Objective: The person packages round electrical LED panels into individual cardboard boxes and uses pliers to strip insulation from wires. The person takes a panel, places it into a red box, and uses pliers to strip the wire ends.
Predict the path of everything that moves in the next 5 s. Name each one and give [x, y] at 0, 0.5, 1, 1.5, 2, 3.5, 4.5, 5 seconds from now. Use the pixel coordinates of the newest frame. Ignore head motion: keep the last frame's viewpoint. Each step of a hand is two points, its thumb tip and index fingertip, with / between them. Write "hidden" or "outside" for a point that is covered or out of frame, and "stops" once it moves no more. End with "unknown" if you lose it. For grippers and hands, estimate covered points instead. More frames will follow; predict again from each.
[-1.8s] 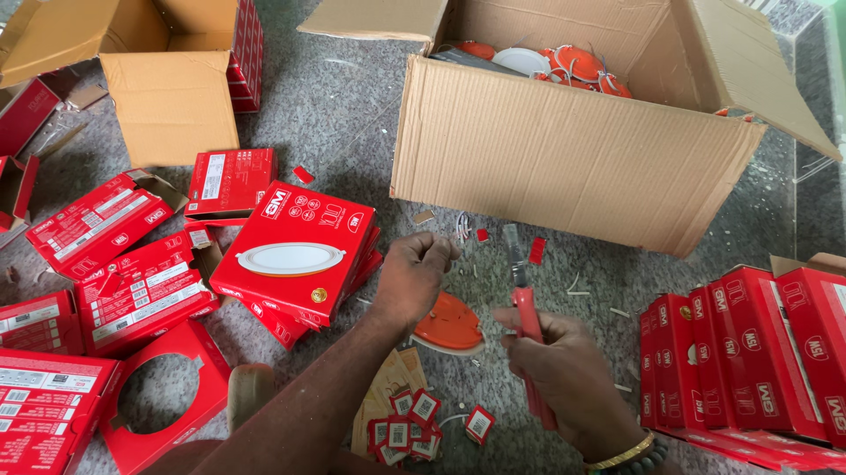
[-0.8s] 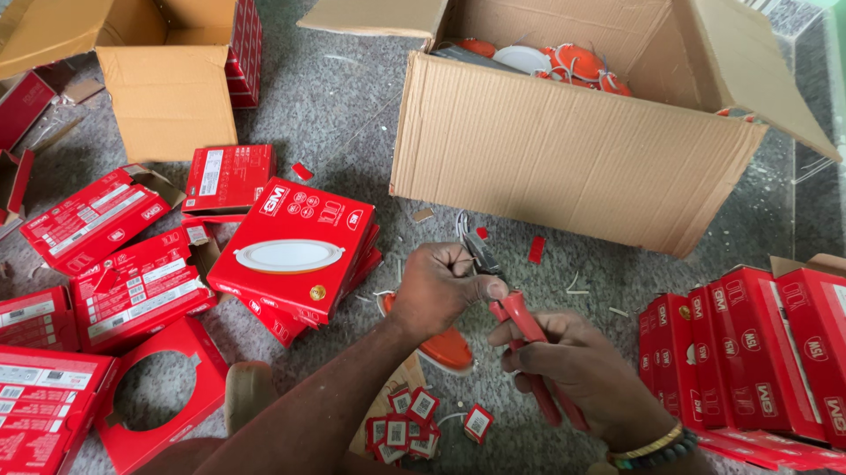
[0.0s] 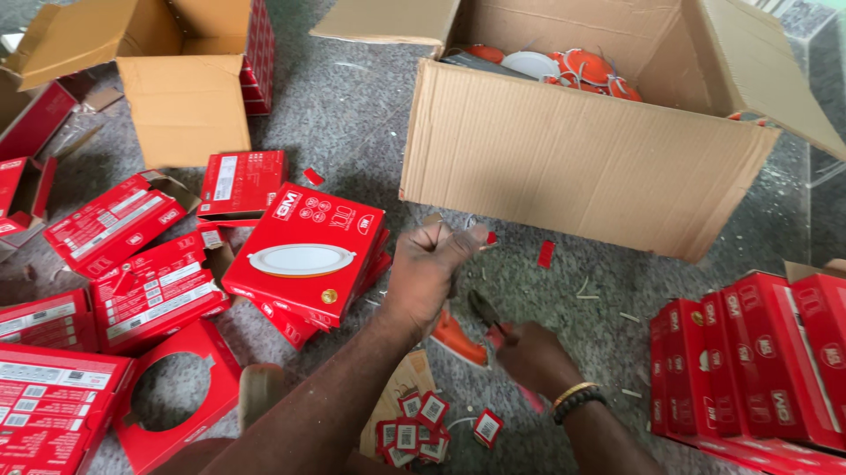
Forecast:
red-handled pliers: [502, 338] [512, 386] stops
round orange LED panel: [457, 338] [492, 293] [622, 59] [571, 74] stops
red LED panel box: [305, 252] [305, 252] [305, 252] [317, 251] [392, 280] [456, 267] [474, 298] [456, 283]
left hand: [478, 233]/[442, 266] [405, 190]/[390, 215] [341, 270]/[261, 201] [360, 308]/[287, 214] [386, 302]/[363, 229] [439, 258]/[401, 206] [477, 281]/[483, 292] [477, 278]/[487, 285]
right hand: [503, 350]/[498, 344] [538, 288]/[526, 274] [684, 227]/[645, 202] [494, 305]/[485, 299] [443, 345]/[445, 306] [534, 277]/[514, 259] [510, 302]/[495, 287] [509, 282]/[513, 283]

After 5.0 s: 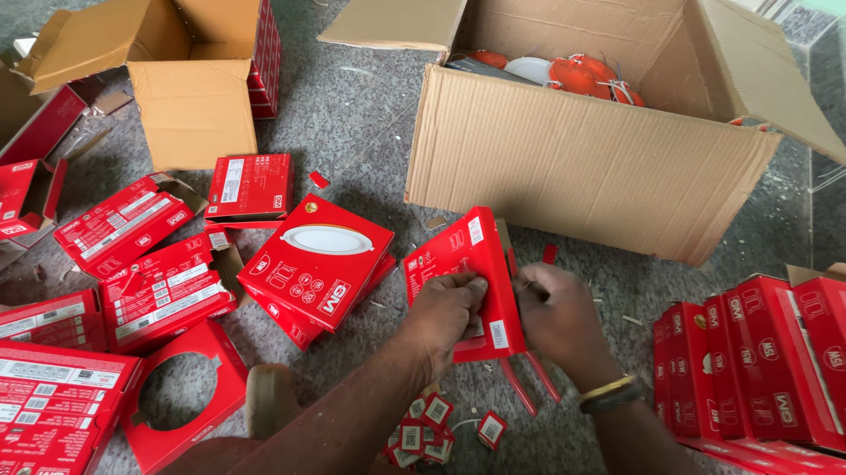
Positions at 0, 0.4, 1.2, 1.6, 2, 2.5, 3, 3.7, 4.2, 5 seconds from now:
red LED panel box: [463, 284] [454, 270] [453, 285] [450, 340] [457, 371] [466, 397] [431, 385] [420, 374] [418, 384] [491, 366]
left hand: [482, 279]/[492, 286] [489, 275]/[500, 286] [474, 258]/[460, 282] [485, 271]/[451, 293] [515, 289]/[464, 284] [526, 329]/[524, 326] [482, 287]/[476, 291] [474, 275]/[467, 269] [461, 275]/[460, 278] [510, 316]/[519, 289]
right hand: [513, 284]/[517, 285] [507, 305]/[508, 298] [508, 325]/[508, 269] [513, 334]/[511, 317] [543, 350]/[542, 338] [521, 325]/[523, 337] [492, 316]/[492, 317] [478, 330]/[485, 325] [496, 339]/[481, 327] [532, 319]/[534, 313]

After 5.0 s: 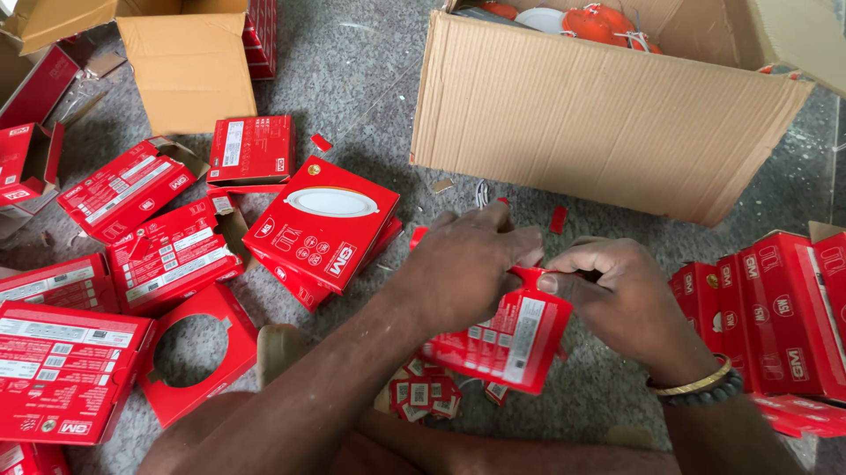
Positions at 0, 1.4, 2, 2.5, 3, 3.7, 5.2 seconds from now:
red LED panel box: [500, 330] [461, 346] [500, 215] [478, 214] [457, 244] stops
red QR code tab: hidden hidden [575, 283] [565, 256] [610, 240] [554, 271] [448, 371]
left hand: [519, 280]/[528, 253] [504, 257]/[498, 253] [514, 276]/[537, 226] [504, 260]/[520, 215] [475, 276]/[498, 240] [525, 292]/[527, 300] [351, 197]/[362, 201]
right hand: [541, 284]/[543, 279] [520, 280]/[521, 276] [565, 280]/[558, 285] [552, 268]/[551, 266] [588, 255]/[584, 252] [544, 287]/[542, 296] [525, 276]/[534, 273]

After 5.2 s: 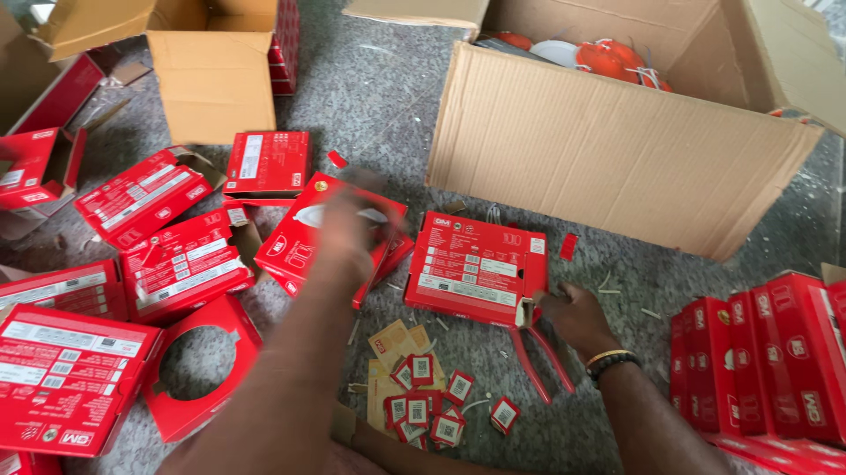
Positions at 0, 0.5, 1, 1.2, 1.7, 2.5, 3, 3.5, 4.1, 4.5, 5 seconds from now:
red-handled pliers: [537, 356] [537, 356] [537, 356] [537, 356] [537, 356] [537, 356] [531, 336] [558, 312] [560, 282] stops
red LED panel box: [477, 268] [479, 267] [497, 261] [520, 221] [471, 181] [50, 218] stops
round orange LED panel: hidden hidden hidden hidden [541, 276] [517, 283] [455, 310] [468, 269] [476, 284] [493, 273] [490, 282]
left hand: [370, 207]/[381, 212] [436, 276]/[392, 257] [459, 223]/[432, 227] [493, 205]/[455, 166] [373, 149]/[374, 160] [502, 322]/[511, 314] [472, 229]/[472, 216] [461, 215]/[465, 203] [479, 219]/[475, 210] [474, 229]/[481, 216] [476, 231]/[484, 219]
right hand: [539, 293]/[548, 290] [529, 292]/[531, 280] [552, 299]/[539, 286] [550, 287]/[537, 271] [574, 281]/[556, 273] [547, 278]/[541, 292] [528, 334]/[542, 331] [550, 332]/[556, 338] [572, 352]/[564, 293] [569, 358]/[560, 299] [567, 360]/[561, 299]

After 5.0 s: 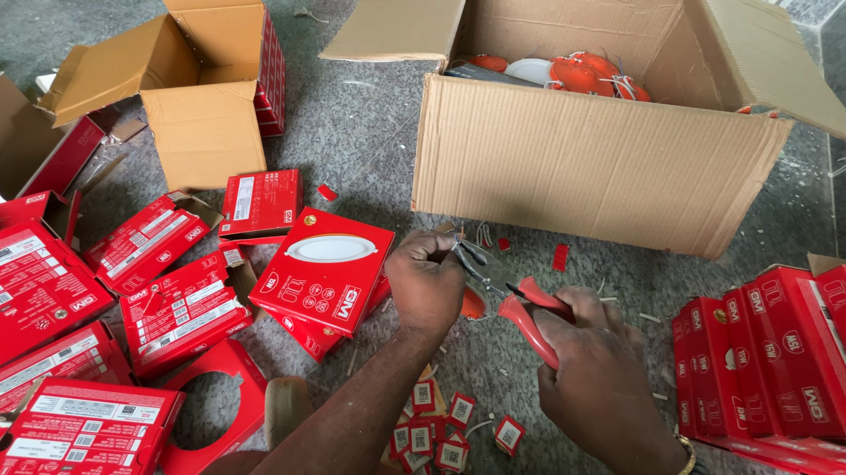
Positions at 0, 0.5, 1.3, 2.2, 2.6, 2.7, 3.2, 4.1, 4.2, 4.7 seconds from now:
red-handled pliers: [520, 301] [522, 304] [494, 312] [527, 327] [554, 328] [556, 309] [544, 329] [527, 321] stops
round orange LED panel: [469, 302] [471, 301] [436, 339] [452, 355] [464, 353] [459, 341] [445, 338] [449, 346] [445, 348] [439, 367]
left hand: [450, 254]/[457, 242] [448, 255]/[455, 244] [442, 241]/[437, 258] [467, 252]/[459, 259] [486, 256]/[491, 276] [490, 274]/[498, 281] [479, 264]/[483, 269] [492, 286]/[495, 296] [491, 286]/[493, 296] [511, 298]/[485, 298]
right hand: [550, 372]/[538, 312] [552, 367]/[548, 341] [527, 359]/[521, 336] [570, 394]/[570, 373] [587, 385]/[583, 369] [583, 374]/[583, 358] [557, 384]/[552, 362] [542, 367]/[520, 343] [543, 375]/[515, 345] [543, 361]/[523, 358]

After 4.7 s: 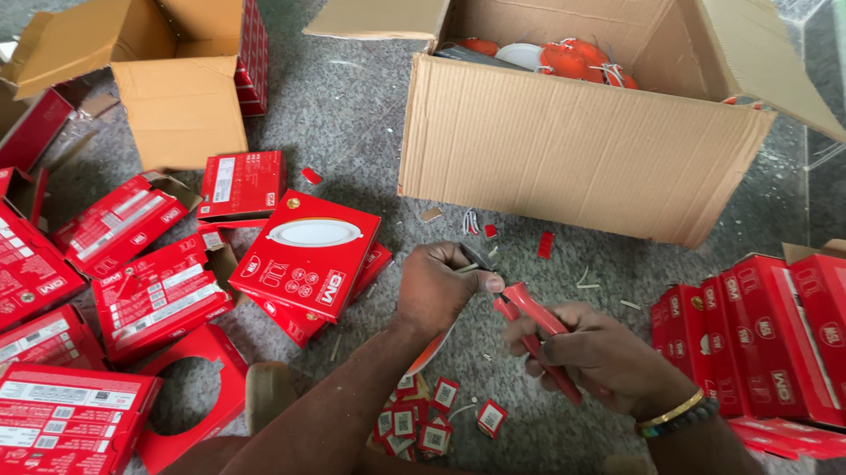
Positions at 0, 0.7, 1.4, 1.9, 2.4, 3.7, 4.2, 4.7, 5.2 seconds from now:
red-handled pliers: [518, 310] [507, 320] [514, 314] [522, 314] [526, 321] [559, 248] [560, 246] [561, 270] [525, 311]
round orange LED panel: [427, 352] [385, 312] [424, 338] [431, 353] [439, 368] [457, 341] [469, 334] [450, 328] [453, 327]
left hand: [501, 285]/[475, 284] [491, 286]/[463, 284] [487, 282]/[468, 283] [482, 272]/[479, 281] [510, 303]/[478, 296] [492, 271]/[492, 280] [501, 266]/[502, 273] [488, 243]/[482, 257] [485, 249]/[483, 260]
right hand: [532, 348]/[512, 344] [505, 372]/[488, 334] [517, 372]/[492, 328] [529, 367]/[512, 358] [525, 366]/[500, 335] [531, 269]/[524, 263] [530, 270]/[526, 269] [548, 298]/[535, 287] [533, 357]/[503, 321]

